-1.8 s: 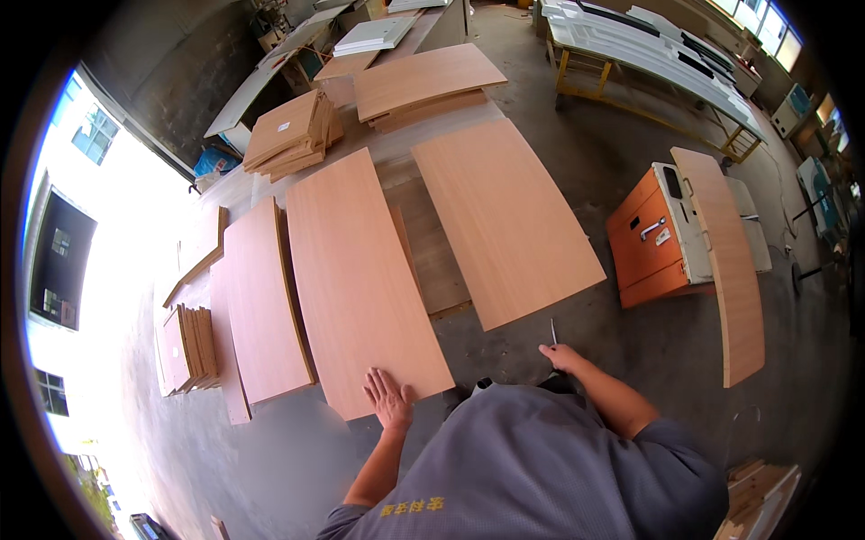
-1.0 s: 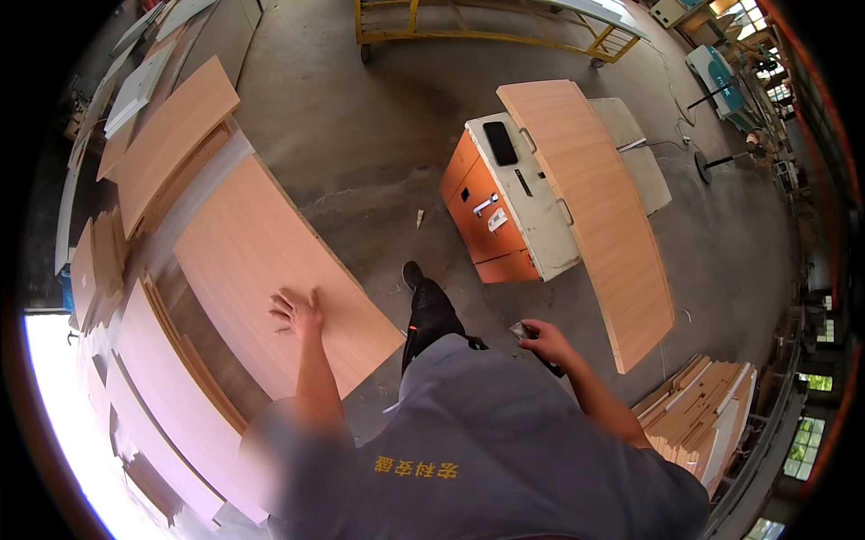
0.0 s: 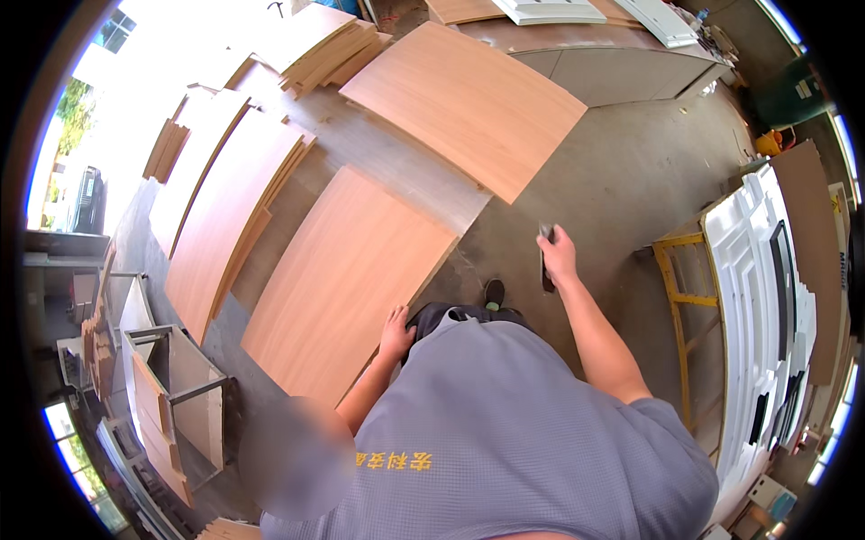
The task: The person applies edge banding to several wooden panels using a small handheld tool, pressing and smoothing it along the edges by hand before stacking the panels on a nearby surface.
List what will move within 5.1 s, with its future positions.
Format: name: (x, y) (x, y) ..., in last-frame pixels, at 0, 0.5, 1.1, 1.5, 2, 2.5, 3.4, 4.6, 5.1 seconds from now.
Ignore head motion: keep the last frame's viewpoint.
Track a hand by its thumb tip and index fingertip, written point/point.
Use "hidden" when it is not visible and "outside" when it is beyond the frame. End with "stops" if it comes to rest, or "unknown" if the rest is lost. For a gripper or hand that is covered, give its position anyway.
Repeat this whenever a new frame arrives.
small dark metal scraper: (546, 254) (549, 192) (593, 134) (523, 94) (439, 42) (374, 83) (480, 166) (608, 150) (594, 136)
left hand: (415, 326)/(406, 302) (479, 217)/(465, 213) (483, 201)/(468, 213) (484, 222)/(467, 236) (492, 227)/(471, 240) (498, 215)/(480, 233) (459, 219)/(487, 206) (543, 109)/(526, 88) (426, 172)/(437, 194)
right hand: (538, 236)/(544, 231) (541, 173)/(550, 173) (590, 133)/(589, 119) (523, 94)/(520, 87) (443, 43)/(427, 41) (381, 78)/(367, 84) (446, 174)/(451, 163) (584, 135)/(585, 142) (580, 136)/(579, 137)

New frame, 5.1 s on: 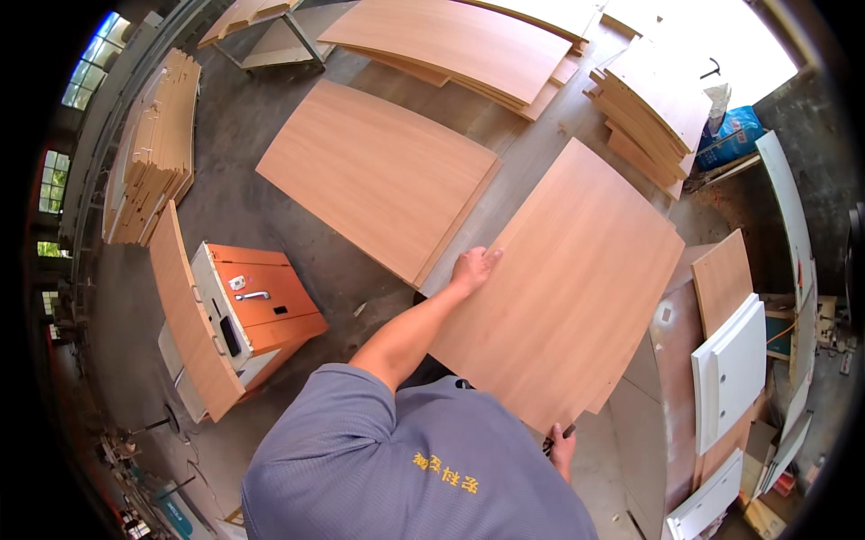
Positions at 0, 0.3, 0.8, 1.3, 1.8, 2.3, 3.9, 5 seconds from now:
small dark metal scraper: (557, 437) (546, 413) (493, 214) (535, 360) (581, 427) (607, 381) (567, 256) (603, 443)
large plain wooden panel: (561, 286) (477, 253) (338, 184) (368, 165) (400, 172) stops
squarish wooden panel with stickers: hidden (602, 281) (602, 281) (602, 281) (602, 281) (600, 289) (579, 287) (585, 310)
left hand: (501, 250)/(480, 262) (410, 245)/(400, 267) (314, 229)/(311, 250) (370, 222)/(369, 227) (432, 291)/(428, 283) (532, 266)/(527, 229) (472, 321)/(472, 326) (472, 300)/(466, 302)
right hand: (557, 422)/(559, 420) (537, 399)/(542, 395) (476, 188)/(482, 187) (520, 343)/(540, 334) (580, 418)/(597, 421) (606, 380)/(616, 377) (569, 225)/(567, 230) (600, 437)/(609, 434)

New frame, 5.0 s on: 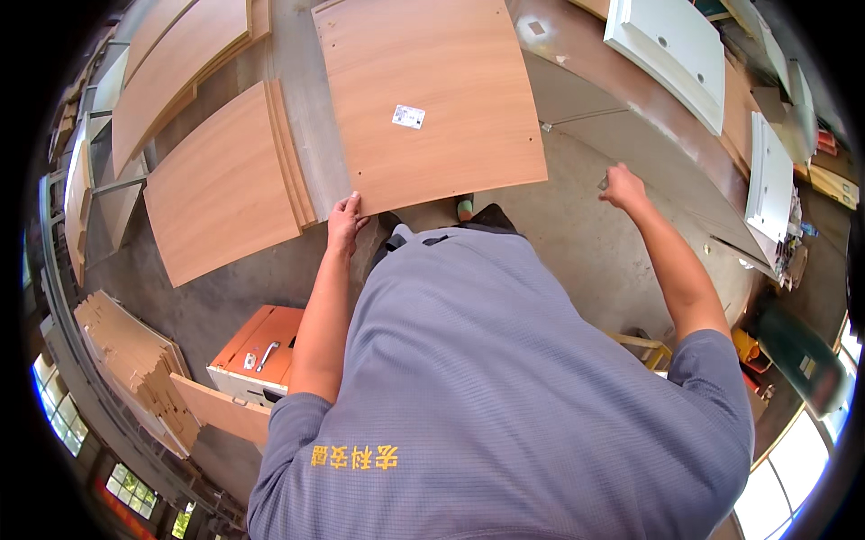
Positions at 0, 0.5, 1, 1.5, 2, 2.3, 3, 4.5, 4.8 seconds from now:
small dark metal scraper: (605, 184) (550, 182) (518, 202) (482, 239) (454, 219) (486, 184) (539, 98) (505, 229) (531, 229)
squarish wooden panel with stickers: (432, 92) (424, 86) (435, 76) (418, 87) (415, 92) (413, 92) (407, 94) (240, 171) (328, 116)
left hand: (358, 186)/(362, 192) (375, 196)/(362, 200) (380, 133)/(373, 103) (392, 170)/(368, 121) (401, 170)/(373, 118) unknown
right hand: (596, 181)/(602, 171) (526, 165)/(538, 152) (534, 173)/(532, 171) (492, 211)/(513, 208) (449, 214)/(470, 211) (483, 168)/(497, 170) (545, 112)/(551, 95) (485, 228)/(502, 190) (518, 215)/(542, 190)

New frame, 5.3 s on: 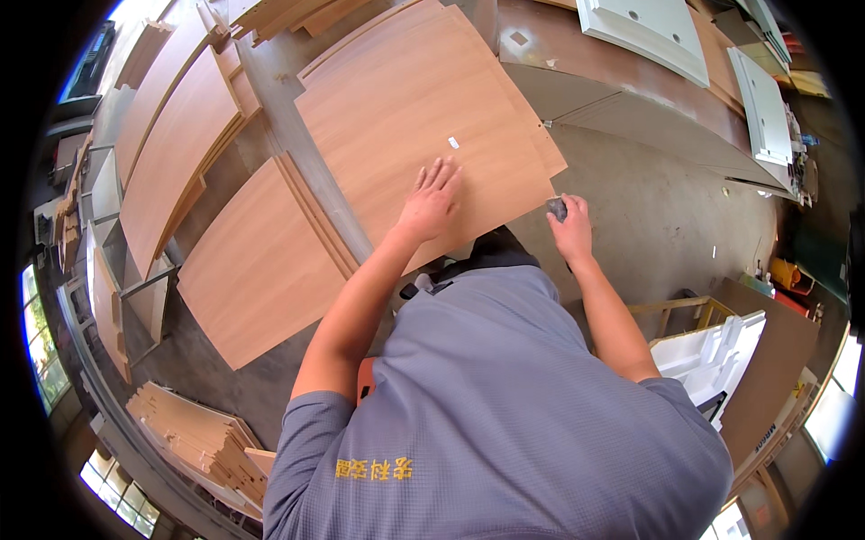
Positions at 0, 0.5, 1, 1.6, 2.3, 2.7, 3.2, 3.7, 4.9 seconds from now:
small dark metal scraper: (558, 212) (515, 129) (458, 22) (310, 107) (406, 261) (562, 175) (582, 171) (533, 205) (554, 184)
squarish wooden panel with stickers: (422, 151) (415, 135) (412, 140) (405, 160) (418, 169) (421, 168) (433, 167) (429, 171) (397, 170)
left hand: (450, 198)/(451, 161) (390, 208)/(354, 185) (392, 270)/(399, 271) (396, 260)/(407, 262) (370, 254)/(397, 245) (416, 257)/(393, 248) (376, 255)/(378, 247) (365, 247)/(381, 245) (374, 252)/(375, 255)
right hand: (552, 212)/(566, 193) (511, 129)/(516, 118) (461, 26)/(445, 17) (316, 98)/(313, 99) (410, 257)/(406, 244) (568, 182)/(547, 164) (574, 187)/(552, 179) (522, 220)/(500, 209) (525, 178)/(528, 165)

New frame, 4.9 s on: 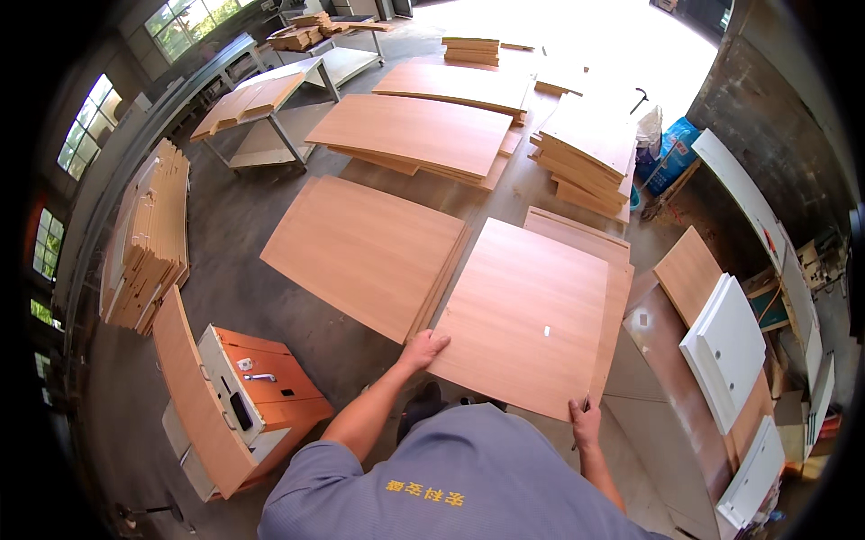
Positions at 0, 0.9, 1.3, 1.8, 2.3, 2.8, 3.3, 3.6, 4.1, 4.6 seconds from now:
small dark metal scraper: (581, 416) (512, 323) (580, 432) (590, 416) (612, 341) (601, 240) (554, 225) (515, 336) (487, 392) (530, 267)
squarish wooden panel with stickers: (524, 315) (362, 252) (366, 247) stops
rectangular wooden panel with label: (615, 290) (615, 290) (615, 290) (567, 304) (569, 295) (569, 289) (549, 300) (543, 302) (543, 302) (550, 293)
left hand: (449, 335)/(441, 337) (356, 319)/(368, 324) (386, 325)/(382, 346) (507, 327)/(487, 298) (500, 333)/(486, 304) (505, 334)/(490, 304) (489, 366)/(489, 338) (472, 365)/(477, 372) (479, 354)/(491, 377) (490, 381)/(491, 386)
right hand: (572, 396)/(578, 392) (495, 308)/(507, 298) (578, 418)/(597, 415) (587, 414)/(599, 407) (611, 339)/(618, 336) (594, 235)/(597, 232) (546, 224)/(550, 225) (517, 342)/(518, 328) (483, 408)/(490, 382) (533, 270)/(531, 259)

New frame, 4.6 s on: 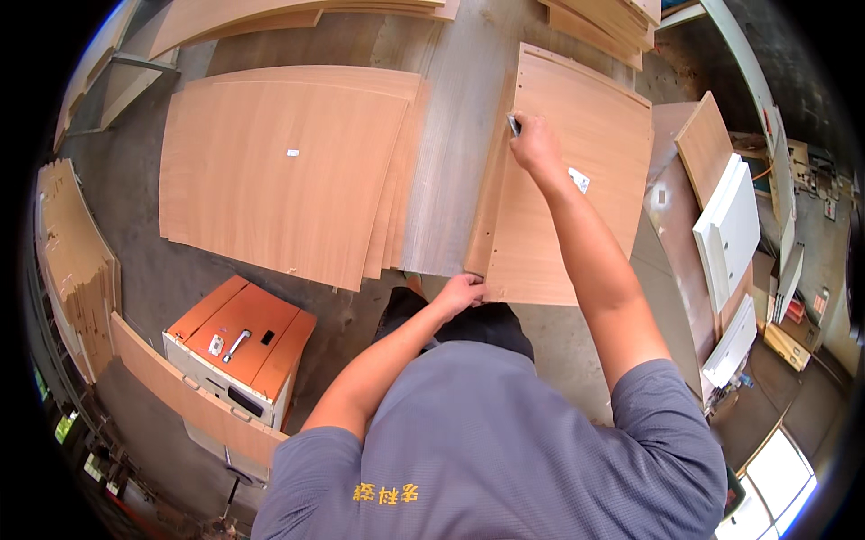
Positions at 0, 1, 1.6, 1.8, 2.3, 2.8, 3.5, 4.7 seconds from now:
small dark metal scraper: (515, 127) (574, 365) (605, 296) (620, 261) (623, 177) (614, 113) (431, 191) (499, 305)
rectangular wooden panel with label: (568, 189) (639, 284) (567, 210) (573, 202) (561, 177) (556, 171) (505, 174) (499, 196)
left hand: (490, 284)/(490, 286) (468, 287)/(520, 279) (404, 283)/(430, 265) (396, 291)/(399, 257) (425, 273)/(377, 230) (433, 276)/(385, 232) (421, 262)/(424, 257) (415, 244)/(425, 240)
right hand: (520, 133)/(513, 115) (574, 357)/(594, 349) (606, 288)/(622, 285) (616, 263)/(631, 258) (624, 183)/(628, 169) (613, 120)/(597, 100) (431, 197)/(434, 167) (493, 309)/(498, 285)

